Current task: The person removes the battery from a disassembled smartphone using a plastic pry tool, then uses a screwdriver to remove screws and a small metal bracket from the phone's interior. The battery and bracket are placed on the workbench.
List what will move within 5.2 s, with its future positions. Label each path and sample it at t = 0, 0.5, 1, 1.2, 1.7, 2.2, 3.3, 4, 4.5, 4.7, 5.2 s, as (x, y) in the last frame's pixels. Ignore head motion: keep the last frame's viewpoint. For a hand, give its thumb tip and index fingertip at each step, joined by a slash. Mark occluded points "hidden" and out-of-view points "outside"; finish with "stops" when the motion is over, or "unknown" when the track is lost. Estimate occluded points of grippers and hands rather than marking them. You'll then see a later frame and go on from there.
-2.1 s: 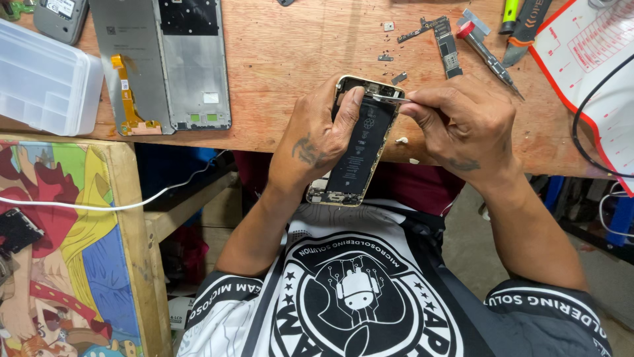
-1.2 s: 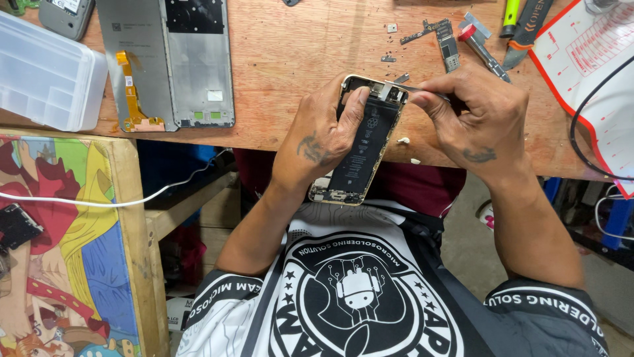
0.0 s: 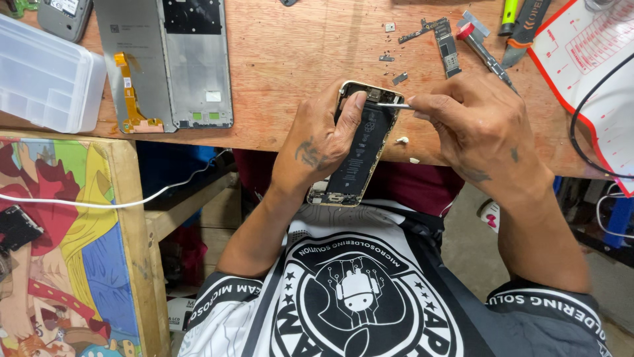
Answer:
metal tweezers: (406, 107) (420, 109) (404, 110) (407, 111) (404, 108) (401, 106) (407, 112) (404, 107) (412, 112) (408, 105) (410, 111)
right hand: (425, 110)/(418, 102) (412, 124)/(414, 100) (424, 113)/(421, 107) (425, 114)/(416, 105) (425, 116)/(411, 100) (413, 113)/(415, 102) (405, 123)/(417, 109) (406, 116)/(421, 106) (408, 121)/(418, 106) (411, 112)/(424, 104) (409, 117)/(415, 106)

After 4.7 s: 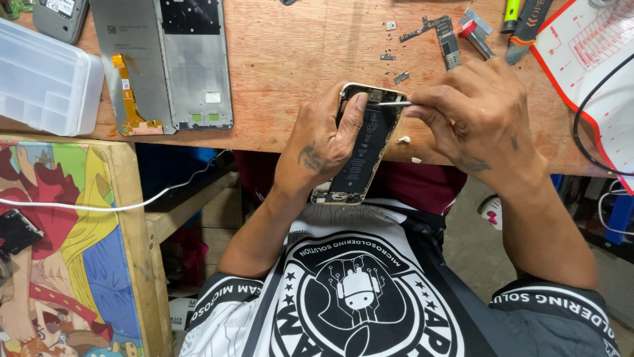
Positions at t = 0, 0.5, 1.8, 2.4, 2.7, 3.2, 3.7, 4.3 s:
right hand: (410, 111)/(422, 102) (408, 116)/(413, 104) (403, 124)/(415, 104) (406, 108)/(420, 98) (398, 121)/(415, 102) (400, 115)/(410, 99) (399, 101)/(414, 98) (402, 110)/(414, 105)

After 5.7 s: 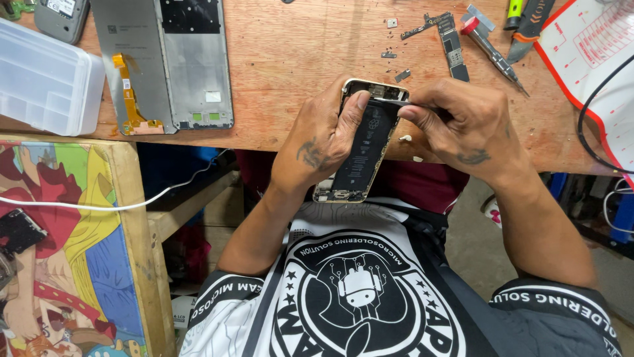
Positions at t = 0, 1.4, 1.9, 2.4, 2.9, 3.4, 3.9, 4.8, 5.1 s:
metal tweezers: (404, 103) (400, 102) (405, 94) (413, 106) (400, 105) (406, 93) (415, 78) (437, 48) (420, 76)
white stretchy adhesive strip: (381, 99) (378, 100) (382, 96) (382, 101) (380, 102) (383, 95) (389, 86) (399, 71) (394, 84)
right hand: (399, 113)/(413, 104) (397, 104)/(416, 102) (407, 97)/(427, 99) (401, 110)/(419, 97) (393, 115)/(412, 102) (402, 95)/(423, 92) (406, 82)/(431, 81) (442, 63)/(459, 56) (422, 79)/(433, 75)

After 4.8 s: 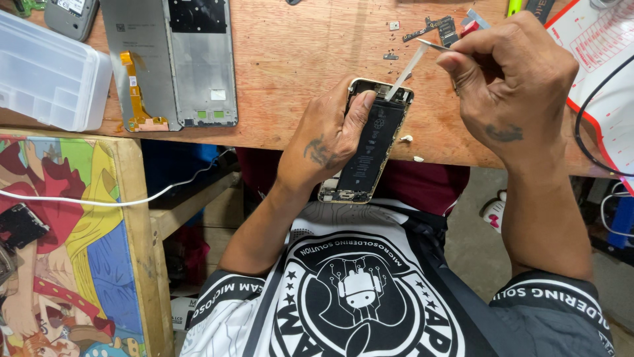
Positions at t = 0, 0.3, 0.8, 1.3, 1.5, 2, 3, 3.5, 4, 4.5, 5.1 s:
metal tweezers: (444, 49) (427, 77) (401, 103) (403, 112) (404, 108) (401, 104) (423, 69) (440, 46) (472, 11) hidden hidden
white stretchy adhesive strip: (406, 71) (400, 84) (387, 102) (389, 108) (388, 106) (387, 104) (395, 82) (406, 70) (422, 52) (433, 47) (428, 47)
right hand: (448, 64)/(466, 57) (429, 80)/(440, 76) (408, 103)/(412, 93) (399, 106)/(411, 94) (398, 121)/(412, 102) (402, 113)/(415, 104) (417, 72)/(440, 70) (442, 57)/(460, 55) (477, 30)/(492, 30) (508, 12)/(522, 11) (488, 26)/(504, 23)

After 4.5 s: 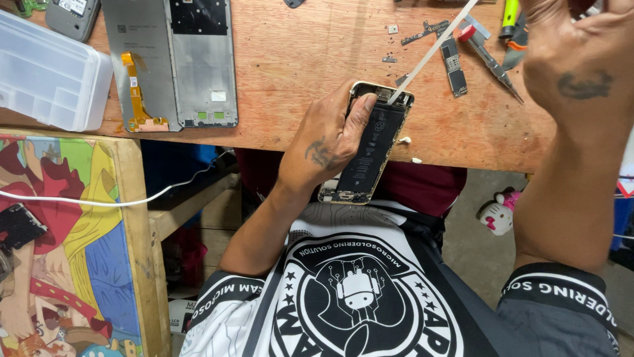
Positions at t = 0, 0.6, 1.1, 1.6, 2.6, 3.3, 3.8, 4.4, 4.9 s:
metal tweezers: hidden hidden (407, 97) (398, 104) (412, 83) (445, 42) outside hidden hidden
white stretchy adhesive strip: (433, 50) (428, 49) (391, 98) (383, 103) (391, 89) (407, 68) (421, 47) (429, 47) (430, 45)
right hand: (507, 15)/(521, 14) (487, 29)/(503, 26) (408, 107)/(415, 95) (399, 113)/(417, 93) (410, 89)/(430, 88) (445, 45)/(463, 51) (477, 9)/(498, 12) (506, 0)/(526, 1) (418, 87)/(432, 80)

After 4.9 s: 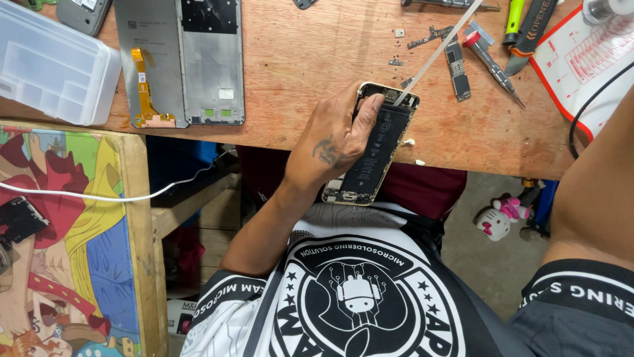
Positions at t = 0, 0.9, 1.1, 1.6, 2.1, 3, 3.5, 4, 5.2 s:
metal tweezers: hidden (413, 105) (422, 117) (414, 103) (430, 75) (467, 6) hidden hidden (417, 102)
white stretchy adhesive strip: (438, 52) (392, 104) (389, 108) (390, 99) (402, 85) (421, 52) hidden hidden (395, 102)
right hand: (425, 91)/(439, 85) (419, 112)/(429, 106) (409, 131)/(424, 109) (409, 113)/(425, 106) (429, 80)/(447, 81) (487, 19)/(496, 22) unknown

